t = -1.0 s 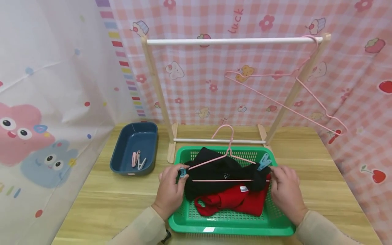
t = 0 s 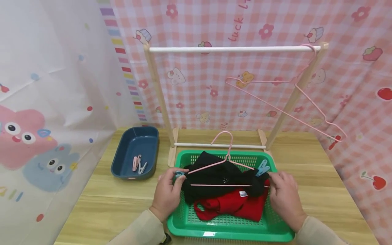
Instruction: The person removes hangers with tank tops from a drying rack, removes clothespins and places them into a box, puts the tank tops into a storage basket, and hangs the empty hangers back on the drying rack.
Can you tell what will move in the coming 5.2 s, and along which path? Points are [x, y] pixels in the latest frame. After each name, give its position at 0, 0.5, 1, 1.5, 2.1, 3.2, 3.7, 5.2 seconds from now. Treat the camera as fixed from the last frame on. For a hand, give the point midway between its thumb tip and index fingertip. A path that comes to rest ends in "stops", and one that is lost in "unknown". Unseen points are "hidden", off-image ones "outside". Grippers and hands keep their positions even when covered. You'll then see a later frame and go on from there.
blue clothespin: [179, 175] [177, 173] [175, 171] [172, 170] [156, 156] [132, 154] [127, 158] hidden
left hand: [185, 170] [179, 168] [176, 166] [173, 164] [161, 152] [136, 149] [129, 155] [130, 164]

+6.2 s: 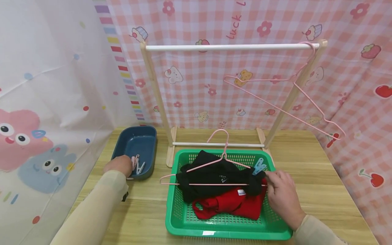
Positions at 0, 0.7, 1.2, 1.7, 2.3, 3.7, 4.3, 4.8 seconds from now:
blue clothespin: [259, 166] [259, 166] [259, 166] [259, 166] [259, 166] [259, 166] [262, 168] [260, 175]
left hand: [130, 165] [129, 156] [146, 146] [162, 146] [192, 157] [254, 170] stops

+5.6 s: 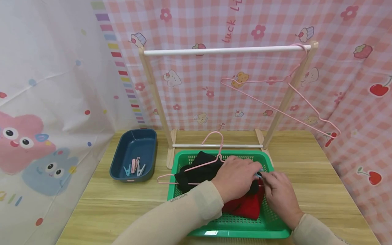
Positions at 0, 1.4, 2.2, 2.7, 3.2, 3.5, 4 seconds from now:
blue clothespin: [258, 175] [259, 174] [240, 172] [220, 165] [203, 160] [191, 153] [170, 147]
pink wire hanger: [219, 162] [218, 161] [219, 154] [225, 164] [220, 166] stops
left hand: [255, 172] [256, 173] [239, 172] [220, 167] [204, 162] [193, 156] [173, 150]

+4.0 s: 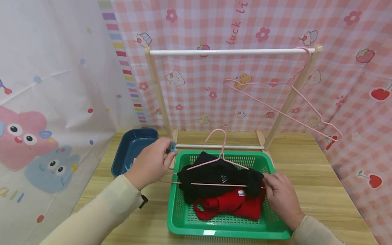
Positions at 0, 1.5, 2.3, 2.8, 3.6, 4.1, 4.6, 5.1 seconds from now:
blue clothespin: [173, 147] [136, 148] [133, 156] [133, 161] [134, 164] [135, 163] [135, 163] hidden
left hand: [176, 149] [139, 146] [136, 153] [136, 158] [137, 161] [137, 161] [134, 163] [134, 166]

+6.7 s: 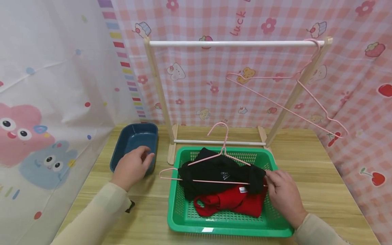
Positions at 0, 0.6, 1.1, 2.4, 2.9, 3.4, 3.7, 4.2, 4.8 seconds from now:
left hand: [153, 152] [176, 162] [183, 167] [186, 169] [184, 170] [183, 171] [183, 171] [181, 170] [178, 166]

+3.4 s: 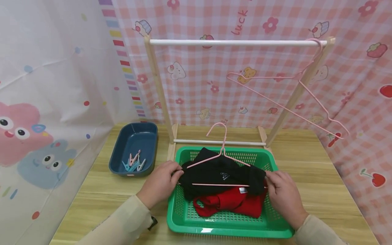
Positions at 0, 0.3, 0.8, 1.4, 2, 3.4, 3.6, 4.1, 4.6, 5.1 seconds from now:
pink wire hanger: [221, 163] [221, 163] [221, 163] [224, 163] [230, 160] [240, 153] [240, 154] [235, 160] [229, 161] [228, 164]
left hand: [183, 171] [183, 171] [181, 170] [178, 166] [173, 159] [176, 158] [177, 159] [183, 166] [182, 169] [182, 169]
right hand: [261, 172] [261, 172] [261, 172] [263, 172] [266, 171] [275, 168] [276, 168] [273, 168] [263, 165] [253, 168]

